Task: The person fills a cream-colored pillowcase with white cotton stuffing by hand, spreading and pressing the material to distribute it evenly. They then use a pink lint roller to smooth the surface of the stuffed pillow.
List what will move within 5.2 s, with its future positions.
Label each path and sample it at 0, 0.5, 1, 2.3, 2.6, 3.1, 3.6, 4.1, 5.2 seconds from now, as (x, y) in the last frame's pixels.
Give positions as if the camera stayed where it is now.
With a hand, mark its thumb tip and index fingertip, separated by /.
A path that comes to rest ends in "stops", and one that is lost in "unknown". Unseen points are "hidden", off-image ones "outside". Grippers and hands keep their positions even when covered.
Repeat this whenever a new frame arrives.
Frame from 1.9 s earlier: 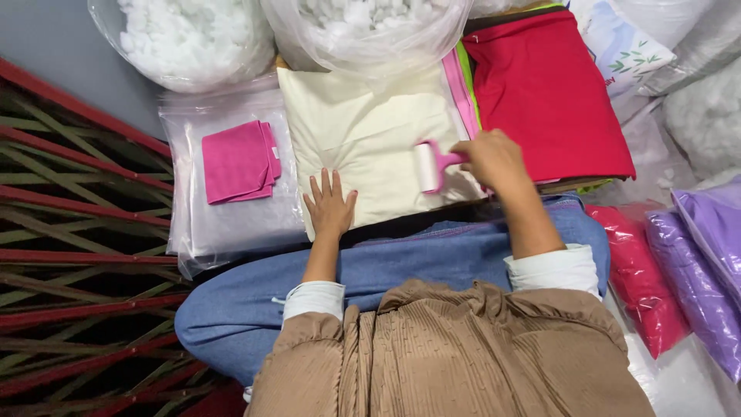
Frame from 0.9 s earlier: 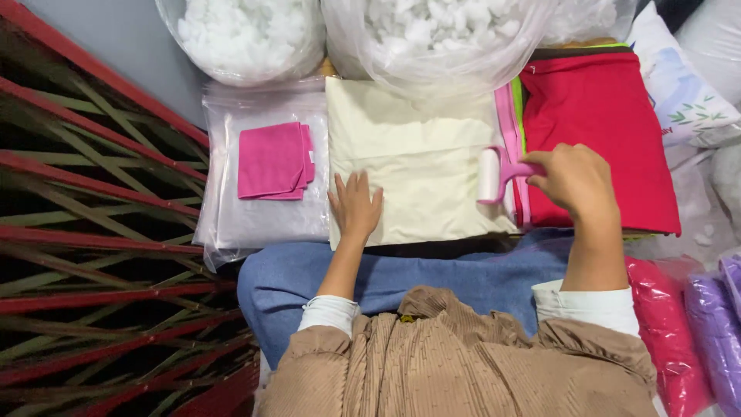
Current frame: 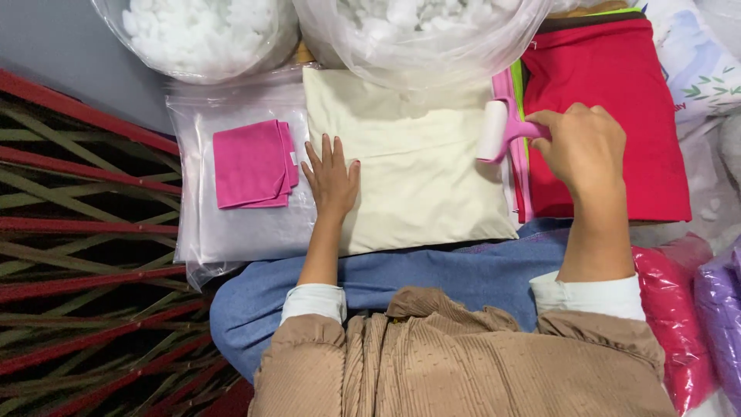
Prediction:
pink lint roller: (506, 131) (476, 165) (473, 198) (427, 176) (493, 155) (466, 154) (433, 182) (429, 222) (490, 132)
left hand: (357, 165)/(337, 141) (390, 178)/(367, 152) (405, 177)/(383, 152) (355, 184)/(338, 160) (353, 182)/(336, 159) (346, 163)/(331, 141) (368, 196)/(351, 171) (392, 199)/(372, 170) (366, 171)/(347, 147)
right hand: (537, 145)/(534, 121) (515, 177)/(509, 156) (511, 208)/(499, 188) (461, 187)/(455, 165) (524, 159)/(523, 138) (503, 170)/(499, 147) (470, 194)/(462, 174) (471, 227)/(452, 210) (517, 135)/(516, 117)

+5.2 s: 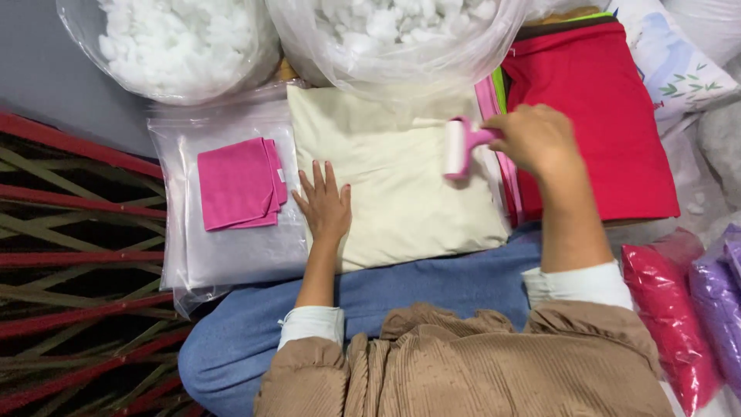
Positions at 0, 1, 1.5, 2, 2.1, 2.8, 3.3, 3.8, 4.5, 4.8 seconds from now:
pink lint roller: (467, 144) (497, 161) (460, 158) (403, 156) (450, 140) (431, 162) (361, 155) (400, 195) (476, 203) (531, 193)
left hand: (348, 189)/(328, 165) (371, 179)/(349, 150) (386, 174)/(366, 146) (368, 163)/(350, 138) (355, 164)/(337, 143) (407, 145)/(399, 121) (342, 195)/(331, 171) (342, 192)/(327, 169) (377, 216)/(355, 189) (370, 220)/(350, 195)
right hand: (493, 145)/(490, 128) (532, 173)/(529, 149) (503, 174)/(499, 152) (439, 159)/(430, 142) (484, 143)/(477, 127) (464, 169)/(459, 152) (387, 163)/(378, 144) (431, 198)/(422, 181) (518, 214)/(506, 189) (572, 202)/(563, 184)

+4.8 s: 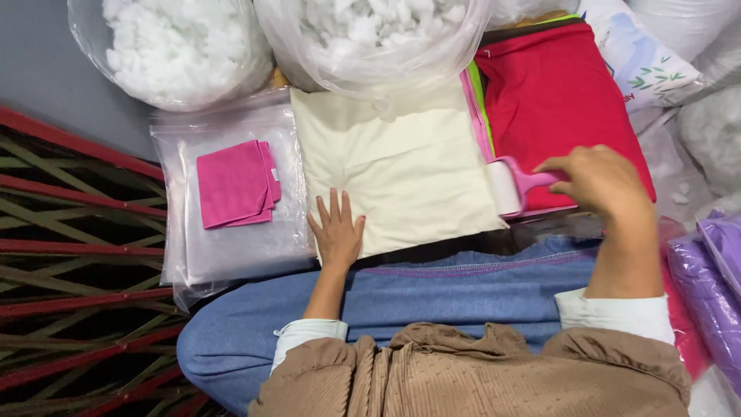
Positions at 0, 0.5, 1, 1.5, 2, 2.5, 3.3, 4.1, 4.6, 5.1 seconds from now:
pink lint roller: (515, 184) (470, 173) (406, 144) (412, 131) (433, 128) (378, 182) (399, 235) (422, 161) (379, 140) (427, 117)
left hand: (364, 218)/(344, 194) (344, 215)/(323, 193) (313, 194)/(301, 177) (341, 168)/(322, 146) (371, 121)/(355, 102) (347, 182)/(329, 158) (362, 212)/(342, 188) (354, 183)/(328, 159) (331, 139)/(314, 118) (359, 125)/(343, 102)
right hand: (554, 191)/(546, 175) (502, 178)/(498, 163) (436, 149)/(434, 133) (444, 135)/(440, 119) (465, 133)/(460, 116) (403, 182)/(397, 168) (432, 235)/(419, 224) (461, 174)/(454, 148) (408, 143)/(403, 126) (459, 120)/(455, 102)

